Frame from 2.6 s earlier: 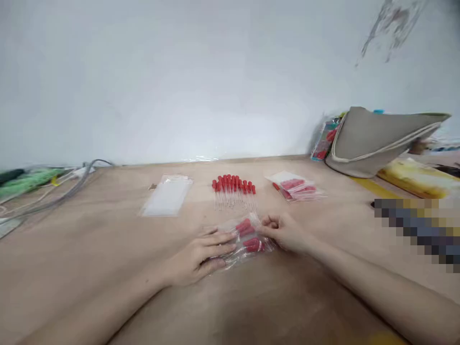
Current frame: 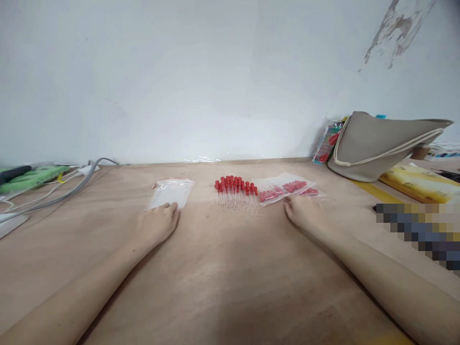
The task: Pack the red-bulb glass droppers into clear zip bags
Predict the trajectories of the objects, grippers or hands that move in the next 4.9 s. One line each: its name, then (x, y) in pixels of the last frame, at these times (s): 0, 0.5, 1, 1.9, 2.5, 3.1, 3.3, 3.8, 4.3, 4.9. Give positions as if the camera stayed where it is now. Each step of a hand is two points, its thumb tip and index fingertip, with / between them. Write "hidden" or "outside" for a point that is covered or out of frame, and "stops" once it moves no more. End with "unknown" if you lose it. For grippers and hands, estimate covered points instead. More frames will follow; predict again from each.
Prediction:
clear zip bag: (172, 195) (172, 197) (229, 241) (236, 244) (238, 242) (241, 241) (241, 238) stops
red-bulb glass dropper: hidden hidden (289, 203) (282, 211) (256, 229) (242, 240) (243, 237) (239, 242) stops
red-bulb glass dropper: hidden hidden hidden hidden hidden hidden hidden hidden (262, 183) (272, 219)
left hand: (180, 210)/(175, 215) (166, 197)/(166, 204) (212, 263)/(227, 273) (222, 268)/(233, 244) (224, 266)/(233, 233) (225, 261)/(235, 234) (222, 255)/(232, 233) (221, 256)/(226, 243) (220, 249)/(232, 239) (221, 253)/(231, 237)
right hand: (289, 204)/(291, 207) (288, 202)/(291, 206) (289, 210)/(301, 212) (279, 207)/(284, 185) (268, 229)/(265, 223) (257, 245)/(256, 239) (258, 243)/(260, 239) (266, 190)/(264, 193) (261, 172)/(262, 175) (278, 204)/(284, 205)

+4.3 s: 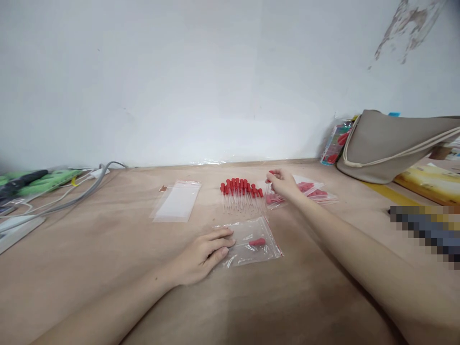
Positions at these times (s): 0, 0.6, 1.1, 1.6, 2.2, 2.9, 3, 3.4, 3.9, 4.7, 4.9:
red-bulb glass dropper: (248, 243) (249, 247) (249, 246) (250, 247) (251, 249) (251, 249) (251, 249) (252, 252) stops
red-bulb glass dropper: (269, 185) (280, 223) (260, 238) (249, 243) (250, 243) stops
red-bulb glass dropper: hidden (262, 200) (262, 200) (262, 200) (267, 195) (286, 217) (285, 221) (271, 234) (248, 242) stops
red-bulb glass dropper: hidden hidden hidden hidden hidden hidden hidden hidden hidden (261, 193) (269, 186)
left hand: (227, 252)/(239, 242) (228, 256)/(238, 240) (228, 256)/(234, 231) (229, 255)/(229, 249) (228, 255)/(237, 248) (228, 255)/(241, 245) (228, 255)/(241, 246) (230, 260)/(238, 233) (230, 260)/(234, 244) (230, 258)/(238, 243) (231, 258)/(239, 241)
right hand: (267, 174)/(268, 176) (287, 206)/(292, 208) (271, 238)/(270, 235) (272, 207)/(270, 207) (264, 190)/(263, 187) (293, 210)/(296, 206) (292, 213)/(295, 209) (279, 233)/(281, 228) (267, 216)/(264, 219) (260, 179)/(262, 181) (273, 171)/(274, 175)

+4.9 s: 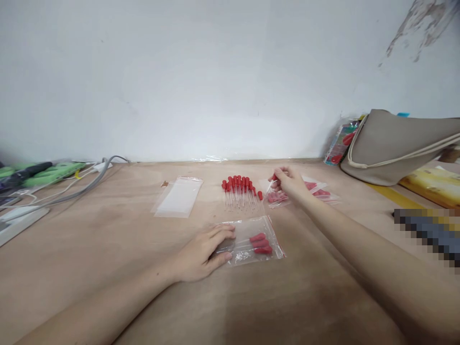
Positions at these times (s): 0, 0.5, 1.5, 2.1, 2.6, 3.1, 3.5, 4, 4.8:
clear zip bag: (250, 241) (251, 240) (250, 239) (250, 241) (249, 240) (249, 240) (249, 240) (250, 240) (291, 181)
red-bulb glass dropper: (271, 185) (283, 213) (247, 234) (247, 235) (247, 235) (247, 235) hidden hidden hidden
red-bulb glass dropper: (262, 202) (262, 202) (262, 202) (258, 200) (300, 204) (267, 224) (248, 229) (245, 230) hidden
left hand: (230, 255)/(239, 239) (230, 256)/(239, 235) (231, 255)/(240, 234) (230, 255)/(241, 237) (230, 255)/(241, 236) (229, 254)/(239, 227) (230, 254)/(239, 227) (228, 254)/(241, 234) (204, 213)/(201, 197)
right hand: (275, 170)/(277, 174) (290, 200)/(297, 206) (267, 230)/(262, 237) (258, 196)/(259, 199) (305, 194)/(311, 193) (274, 223)/(279, 221) (260, 221)/(263, 224) (265, 219)/(267, 224) (299, 181)/(299, 182)

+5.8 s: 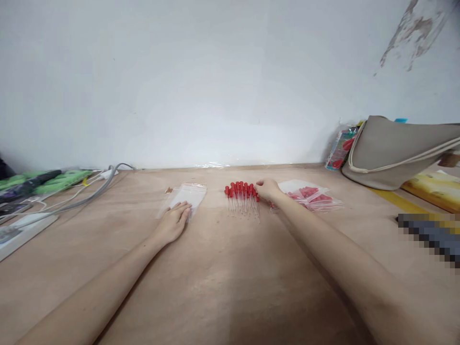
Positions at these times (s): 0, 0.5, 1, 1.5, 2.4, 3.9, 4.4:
clear zip bag: (185, 198) (185, 197) (259, 258) (256, 250) (252, 246) stops
red-bulb glass dropper: (258, 194) (264, 191) (303, 216) (292, 224) (271, 238) (252, 251) (252, 251)
red-bulb glass dropper: hidden (265, 204) (265, 204) (265, 204) (265, 204) (262, 201) (293, 213)
left hand: (189, 209)/(192, 205) (184, 198)/(188, 191) (234, 276)/(249, 255) (234, 269)/(246, 249) (234, 261)/(248, 245) (231, 258)/(243, 248) (232, 259)/(242, 247)
right hand: (254, 187)/(253, 191) (264, 174)/(264, 176) (308, 199)/(311, 199) (299, 208)/(302, 208) (285, 242)/(287, 235) (262, 195)/(266, 194) (292, 201)/(296, 196)

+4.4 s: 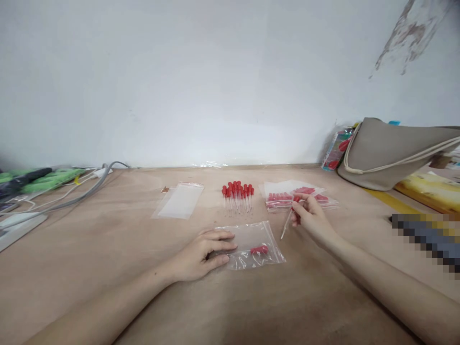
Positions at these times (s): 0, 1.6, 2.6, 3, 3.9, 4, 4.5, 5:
red-bulb glass dropper: (290, 213) hidden (248, 248) stops
red-bulb glass dropper: hidden hidden (251, 194) (283, 187) (287, 225) (287, 225) (270, 237) (251, 241)
left hand: (229, 259)/(239, 248) (230, 259)/(239, 239) (229, 260)/(240, 243) (228, 261)/(240, 245) (228, 260)/(240, 242) (228, 259)/(240, 242) (229, 259)/(240, 237) (228, 259)/(240, 238)

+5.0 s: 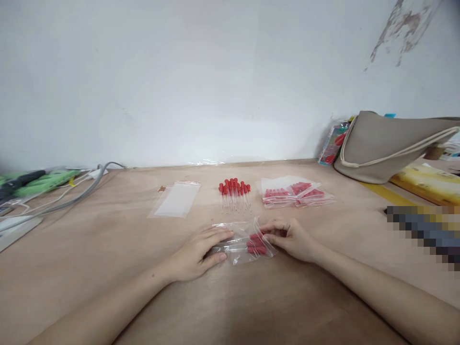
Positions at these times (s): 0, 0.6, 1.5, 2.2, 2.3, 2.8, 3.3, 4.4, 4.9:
red-bulb glass dropper: hidden hidden (252, 188) (271, 217) (265, 224) (247, 233) (243, 233) stops
red-bulb glass dropper: hidden hidden hidden hidden hidden hidden hidden (291, 210) (277, 216)
left hand: (226, 256)/(237, 234) (226, 256)/(237, 236) (225, 256)/(238, 238) (225, 255)/(234, 225) (225, 255)/(234, 226) (225, 256)/(235, 229) (225, 255)/(236, 239) stops
right hand: (264, 236)/(257, 232) (265, 237)/(259, 230) (248, 179)/(250, 182) (279, 210)/(284, 209) (273, 222)/(277, 219) (256, 229)/(264, 233) (253, 190)/(252, 193) (298, 193)/(303, 193) (284, 207)/(289, 205)

